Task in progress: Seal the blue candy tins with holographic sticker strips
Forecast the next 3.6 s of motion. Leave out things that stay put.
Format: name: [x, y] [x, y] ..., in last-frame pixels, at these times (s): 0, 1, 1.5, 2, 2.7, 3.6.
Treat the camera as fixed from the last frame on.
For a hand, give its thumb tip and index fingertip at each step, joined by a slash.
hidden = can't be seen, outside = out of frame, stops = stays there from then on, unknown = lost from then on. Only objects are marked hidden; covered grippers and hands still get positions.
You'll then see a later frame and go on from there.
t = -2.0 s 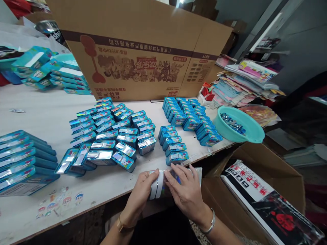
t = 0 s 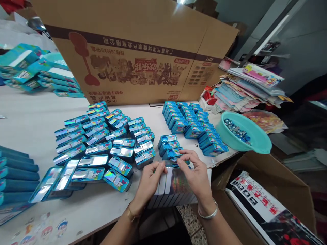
holographic sticker sheet: [176, 187] [181, 184] [175, 212] [175, 230] [174, 219] [172, 176]
holographic sticker strip: [173, 167] [175, 151] [186, 193] [186, 193] [186, 193] hidden
holographic sticker strip: hidden hidden hidden hidden [170, 213] [169, 155]
left hand: [167, 162]/[166, 176] [169, 152]/[167, 164] [170, 194]/[165, 179] [164, 207]/[167, 199] [163, 198]/[164, 190] [164, 152]/[164, 166]
right hand: [178, 159]/[178, 164] [180, 149]/[180, 142] [178, 189]/[174, 176] [172, 212]/[169, 208] [176, 209]/[170, 211] [175, 148]/[175, 152]

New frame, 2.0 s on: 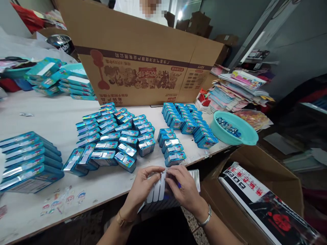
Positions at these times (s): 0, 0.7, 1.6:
holographic sticker sheet: [170, 189] [170, 183] [169, 155]
holographic sticker strip: hidden [166, 178] [166, 141]
left hand: [162, 175]/[165, 171] [162, 169]/[163, 167] [162, 138]/[162, 149]
right hand: [168, 178]/[165, 175] [171, 176]/[166, 175] [171, 135]/[171, 138]

